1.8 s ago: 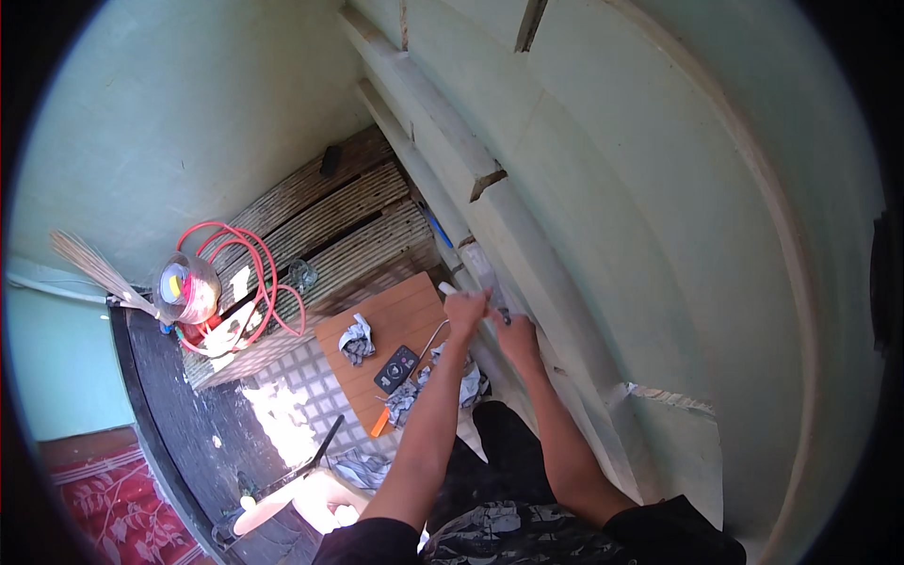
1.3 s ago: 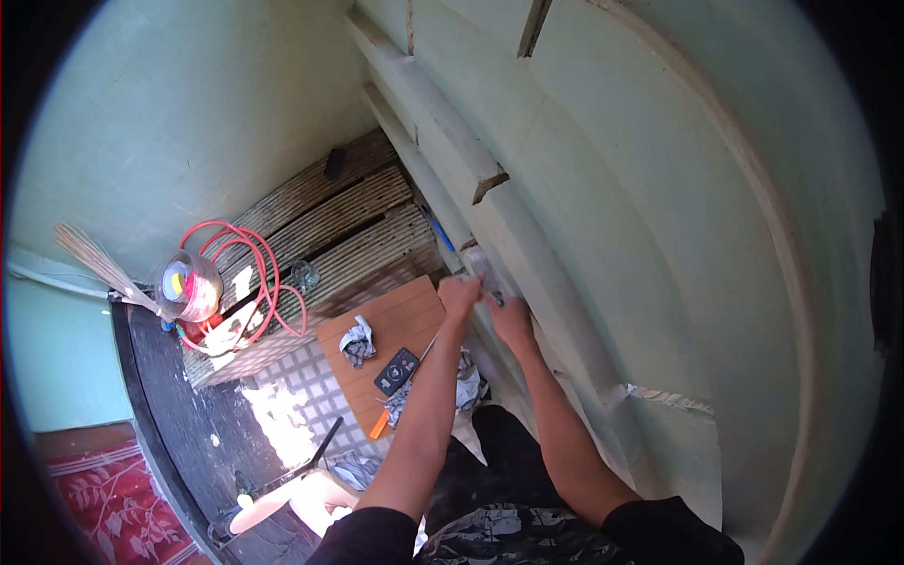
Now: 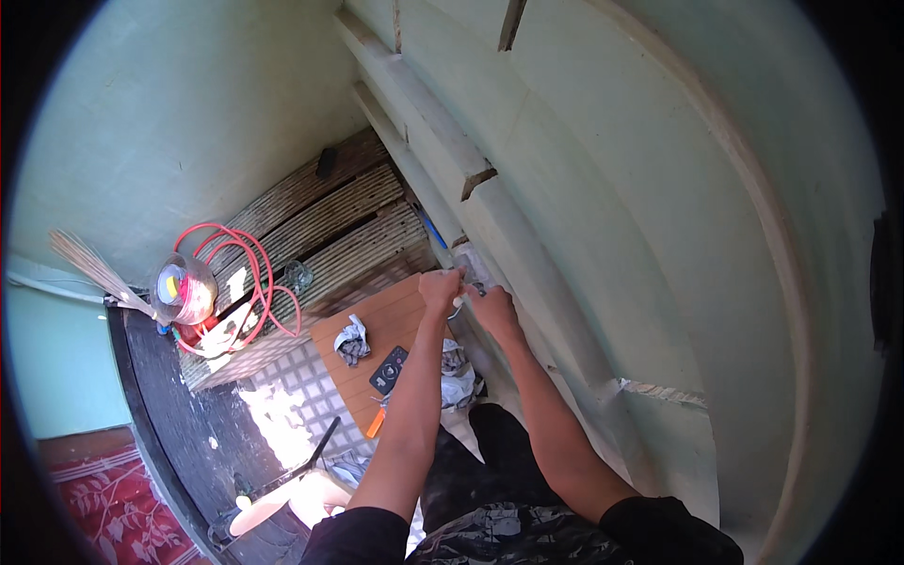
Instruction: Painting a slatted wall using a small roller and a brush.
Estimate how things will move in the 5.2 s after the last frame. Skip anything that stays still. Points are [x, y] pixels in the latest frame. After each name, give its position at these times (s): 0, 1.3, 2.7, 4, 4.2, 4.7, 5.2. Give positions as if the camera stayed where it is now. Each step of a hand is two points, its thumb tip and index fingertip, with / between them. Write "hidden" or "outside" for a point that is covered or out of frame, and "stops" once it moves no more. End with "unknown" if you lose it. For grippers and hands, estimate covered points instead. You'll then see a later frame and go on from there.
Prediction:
metal scraper with black and yellow handle: [476, 285] [507, 340] [506, 328] [521, 430] [520, 431] [523, 398] [505, 331]
left hand: [465, 272]/[462, 288] [493, 318]/[488, 332] [473, 301]/[467, 304] [466, 323]/[466, 290] [473, 333]/[478, 296] [466, 350]/[456, 319] [439, 419]/[436, 403]
right hand: [471, 291]/[487, 305] [497, 346]/[510, 356] [496, 335]/[511, 346] [513, 444]/[524, 442] [513, 446]/[522, 438] [516, 411]/[524, 406] [496, 343]/[512, 312]

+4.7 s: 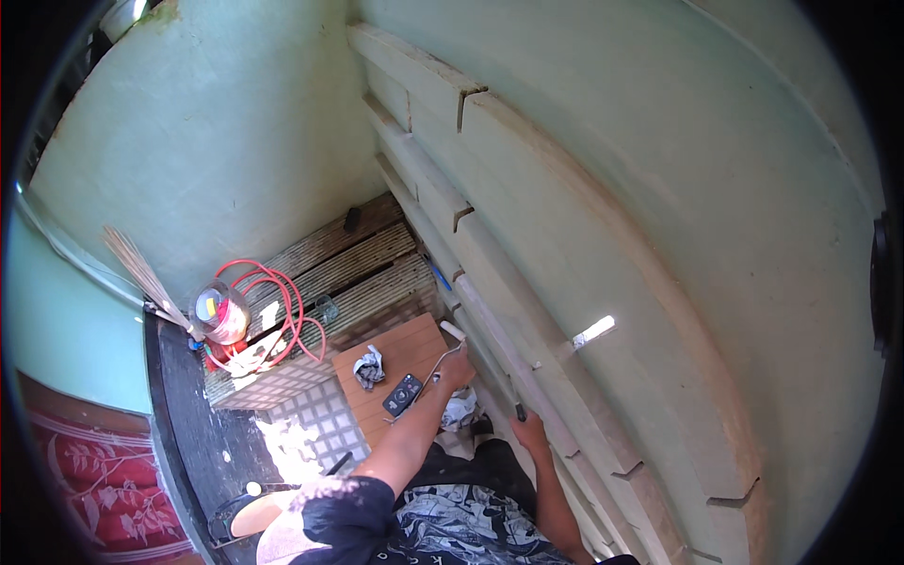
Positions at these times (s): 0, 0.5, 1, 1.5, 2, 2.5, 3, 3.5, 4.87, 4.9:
metal scraper with black and yellow handle: [517, 405] [497, 345] [484, 305] [478, 306] [480, 291] [482, 319] [489, 338] [510, 377] [522, 376] [518, 371]
left hand: [467, 368]/[459, 344] [444, 432]/[441, 419] [442, 466]/[441, 455] [443, 459]/[443, 449] [447, 450]/[446, 440] [463, 442]/[465, 430] [461, 453]/[460, 445] [459, 447]/[462, 438] stops
right hand: [511, 416]/[519, 414] [490, 354]/[502, 329] [487, 325]/[479, 300] [481, 323]/[475, 299] [480, 314]/[476, 289] [486, 339]/[480, 311] [495, 355]/[486, 324] [512, 400]/[511, 366] [524, 399]/[520, 369] [522, 393]/[517, 363]

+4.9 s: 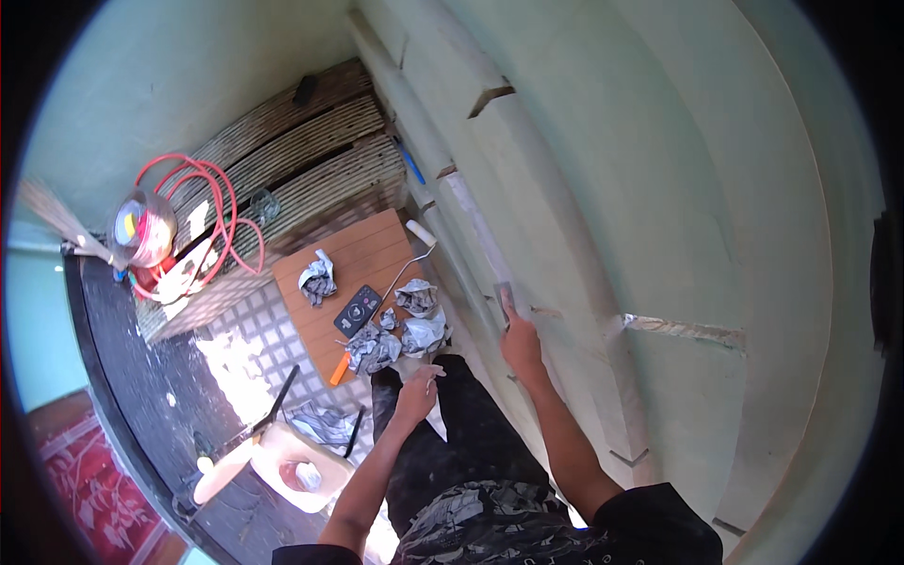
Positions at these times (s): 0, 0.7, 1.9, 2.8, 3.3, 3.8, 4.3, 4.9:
metal scraper with black and yellow handle: [507, 304] [486, 236] [469, 208] [463, 191] [456, 197] [467, 211] [518, 345] [506, 493]
left hand: [430, 385]/[438, 375] [443, 380]/[447, 365] [444, 368]/[446, 353] [429, 378]/[432, 364] [415, 394]/[415, 380] [397, 399]/[403, 384] [399, 362]/[411, 336] [499, 335]/[518, 307]
right hand: [509, 331]/[507, 293] [493, 262]/[482, 226] [474, 228]/[466, 197] [465, 209]/[460, 183] [456, 211]/[454, 186] [468, 234]/[464, 202] [518, 366]/[520, 332] [497, 506]/[513, 479]

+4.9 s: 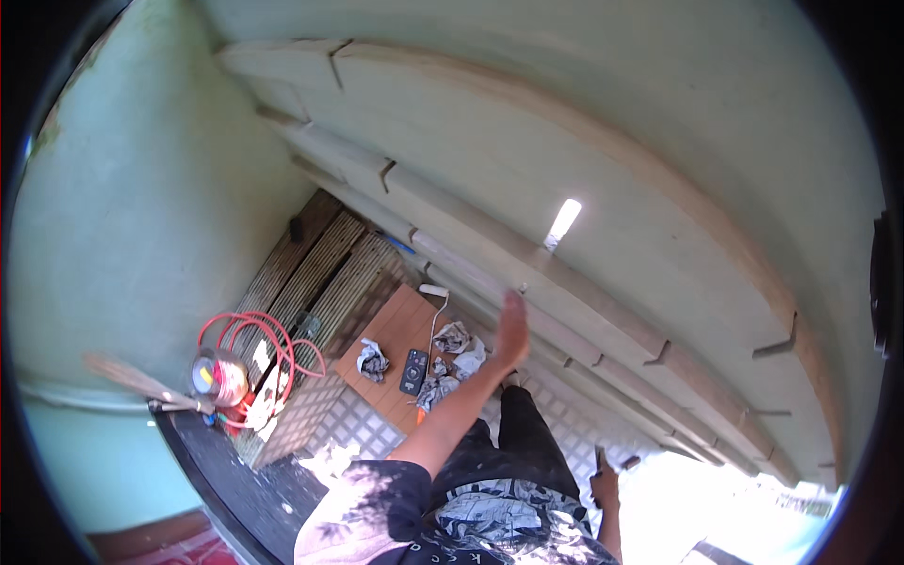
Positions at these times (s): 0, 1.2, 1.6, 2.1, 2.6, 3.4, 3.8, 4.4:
metal scraper with black and yellow handle: [602, 463] [593, 469] [591, 456] [592, 461] [603, 456] [565, 362] [569, 343] [592, 398]
left hand: [520, 329]/[520, 299] [457, 293]/[438, 269] [499, 310]/[499, 284] [440, 277]/[448, 247] [436, 272]/[435, 244] [509, 376]/[516, 350] [469, 384]/[471, 360] [502, 341]/[491, 305]
right hand: [598, 478]/[603, 448] [581, 483]/[589, 455] [582, 476]/[587, 452] [587, 479]/[590, 456] [596, 473]/[598, 448] [565, 381]/[564, 358] [568, 365]/[568, 344] [587, 412]/[593, 401]

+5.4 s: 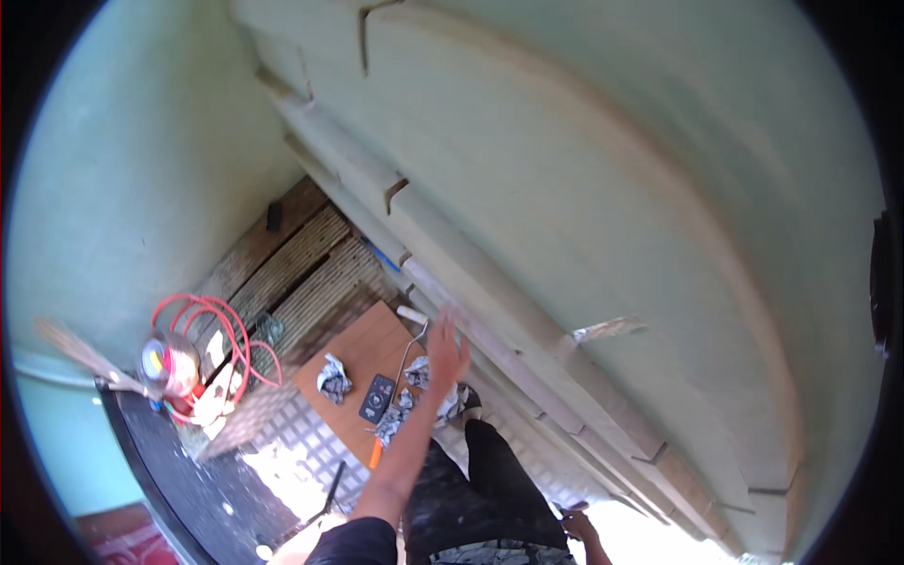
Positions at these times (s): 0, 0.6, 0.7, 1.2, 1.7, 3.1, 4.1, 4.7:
metal scraper with black and yellow handle: [564, 513] [585, 498] [582, 498] [571, 480] hidden [522, 417] [563, 469] [571, 442]
left hand: [469, 340]/[458, 313] [440, 301]/[423, 274] [442, 306]/[422, 280] [555, 396]/[523, 367] [606, 479]/[608, 462] [466, 429]/[444, 395] [497, 438]/[508, 433] [446, 444]/[449, 423]
right hand: [559, 524]/[561, 520] [585, 513]/[587, 506] [584, 511]/[583, 503] [570, 495]/[570, 482] [572, 497]/[572, 489] [525, 443]/[519, 411] [579, 484]/[582, 462] [564, 459]/[573, 445]

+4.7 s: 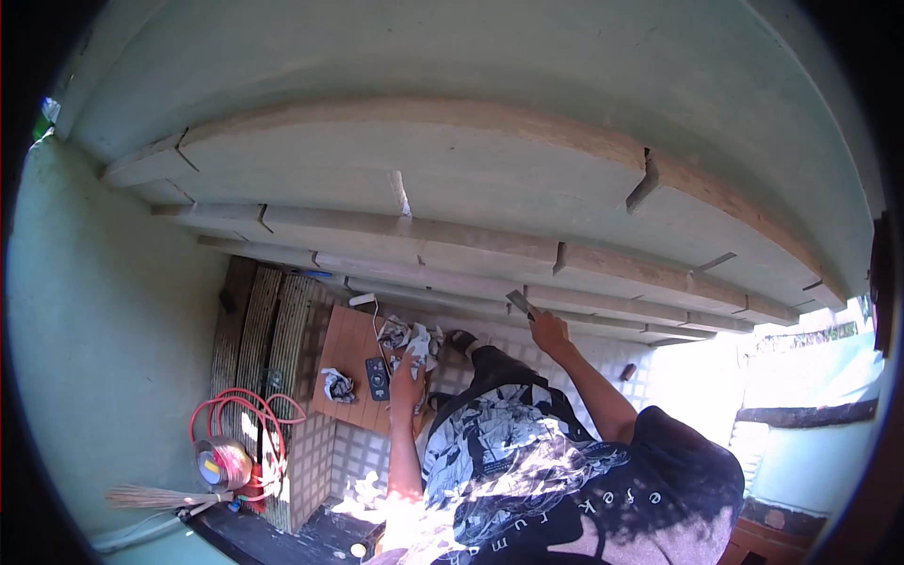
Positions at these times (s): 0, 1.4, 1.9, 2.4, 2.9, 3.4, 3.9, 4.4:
metal scraper with black and yellow handle: [525, 307] [536, 339] [533, 337] [533, 387] [507, 377] [472, 305] [459, 305] [486, 325]
left hand: [421, 367]/[412, 349] [445, 431]/[435, 435] [431, 426]/[423, 425] [420, 450]/[417, 450] [407, 419]/[402, 413] [414, 340]/[406, 316] [422, 324]/[418, 313] [381, 427]/[367, 426]
right hand: [529, 323]/[530, 309] [549, 353]/[544, 351] [542, 352]/[539, 343] [541, 399]/[545, 397] [515, 392]/[518, 388] [481, 324]/[474, 302] [479, 316]/[462, 299] [490, 337]/[491, 330]

